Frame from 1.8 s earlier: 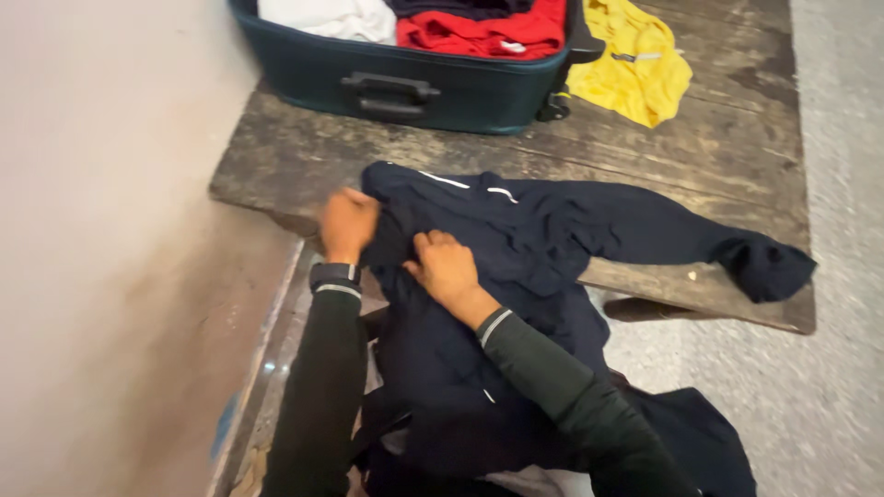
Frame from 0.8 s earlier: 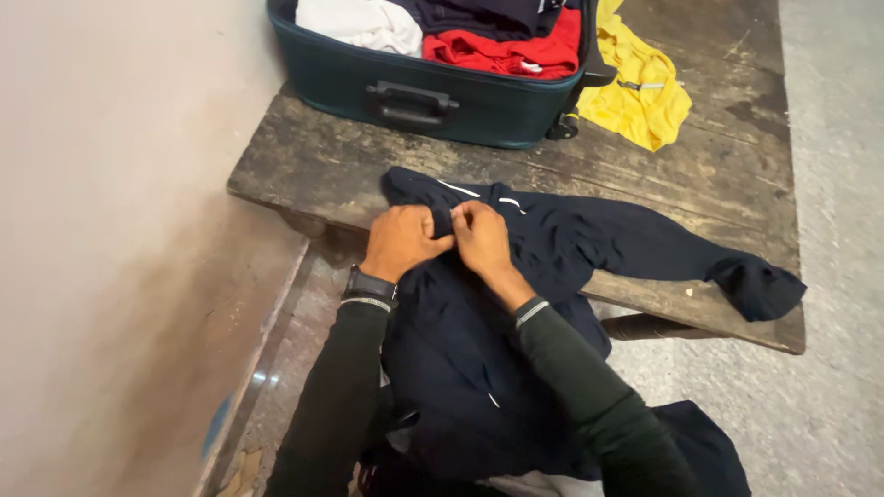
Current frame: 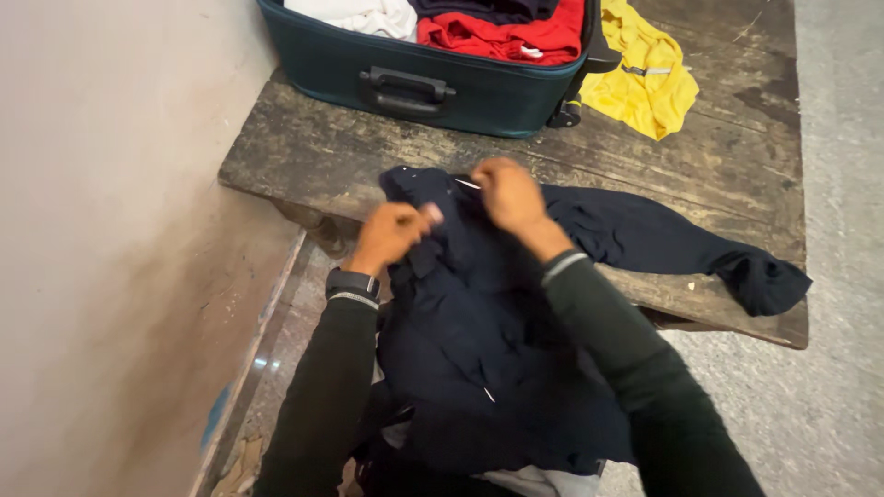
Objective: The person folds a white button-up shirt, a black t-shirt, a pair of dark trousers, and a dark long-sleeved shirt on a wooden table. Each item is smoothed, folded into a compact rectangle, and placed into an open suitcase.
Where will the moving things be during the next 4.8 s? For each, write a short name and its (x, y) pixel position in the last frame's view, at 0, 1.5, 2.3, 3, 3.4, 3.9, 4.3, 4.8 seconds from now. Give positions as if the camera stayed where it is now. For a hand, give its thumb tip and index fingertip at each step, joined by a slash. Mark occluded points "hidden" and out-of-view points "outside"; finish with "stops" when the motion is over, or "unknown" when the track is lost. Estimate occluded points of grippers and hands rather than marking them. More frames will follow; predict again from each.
dark navy trousers: (518, 255) (519, 271) (428, 254) (469, 191) (488, 191) (505, 201) (501, 209) (477, 200)
left hand: (425, 215)/(418, 229) (385, 226)/(378, 175) (245, 86)/(224, 67) (309, 102)/(276, 81) (456, 237)/(461, 215) (464, 212)/(448, 181) (468, 222)/(448, 177) (464, 202)/(451, 170)
right hand: (484, 179)/(483, 174) (608, 354)/(637, 321) (607, 354)/(613, 326) (752, 199)/(777, 176) (721, 259)/(746, 244) (800, 286)/(826, 294) (852, 267)/(879, 260) (657, 218)/(686, 197)

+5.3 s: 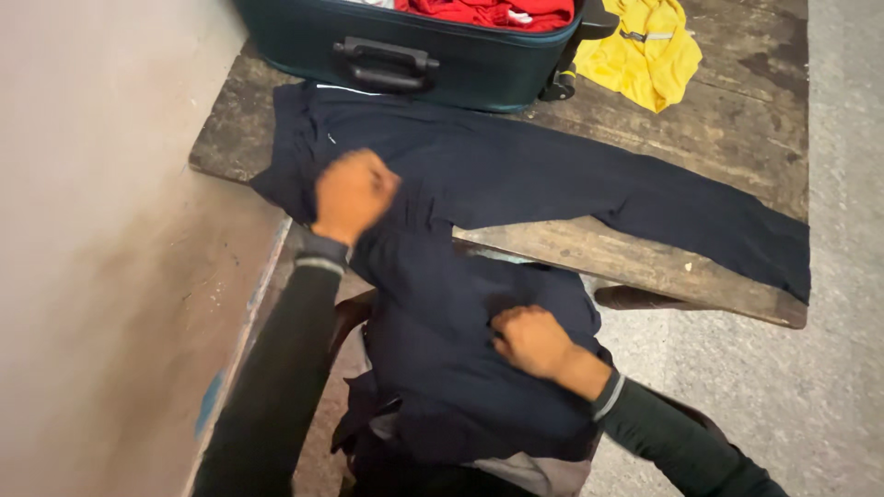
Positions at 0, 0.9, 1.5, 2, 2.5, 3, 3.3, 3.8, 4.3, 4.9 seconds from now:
dark navy trousers: (463, 179) (484, 196) (496, 172) (505, 169) (502, 183) (511, 180) (508, 184) (505, 188) (490, 174) (495, 186)
left hand: (400, 181)/(387, 175) (408, 267)/(401, 255) (344, 108)/(345, 116) (316, 149)/(276, 141) (301, 136)/(281, 131) (313, 134)/(292, 120) (397, 160)/(363, 122) (442, 178)/(428, 146) (403, 160)/(375, 121) (448, 189)/(435, 150)
right hand: (494, 345)/(499, 329) (569, 253)/(562, 251) (632, 221)/(621, 199) (537, 227)/(543, 203) (516, 229)/(513, 219) (435, 164)/(440, 130) (489, 175)/(507, 136) (610, 232)/(605, 237) (705, 137)/(721, 117) (758, 233)/(753, 227)

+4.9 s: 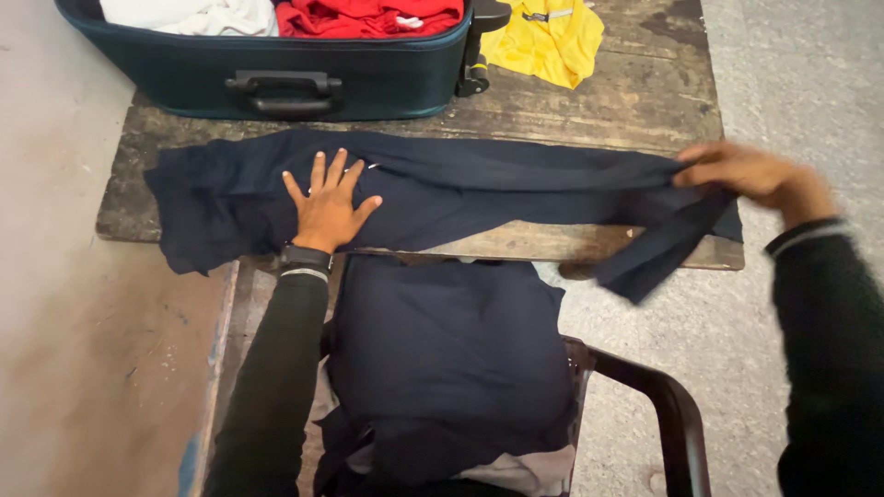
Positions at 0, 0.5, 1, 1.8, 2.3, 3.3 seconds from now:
dark navy trousers: (428, 186) (435, 189) (435, 188) (442, 189) (439, 188) (462, 187)
left hand: (382, 198)/(360, 161) (418, 219)/(405, 202) (415, 242)/(410, 236) (390, 175)/(384, 145) (407, 184)/(380, 141) (444, 226)/(433, 226)
right hand: (681, 184)/(677, 178) (639, 165)/(650, 158) (594, 177)/(618, 164) (642, 179)/(635, 181) (687, 165)/(674, 168) (826, 129)/(820, 117)

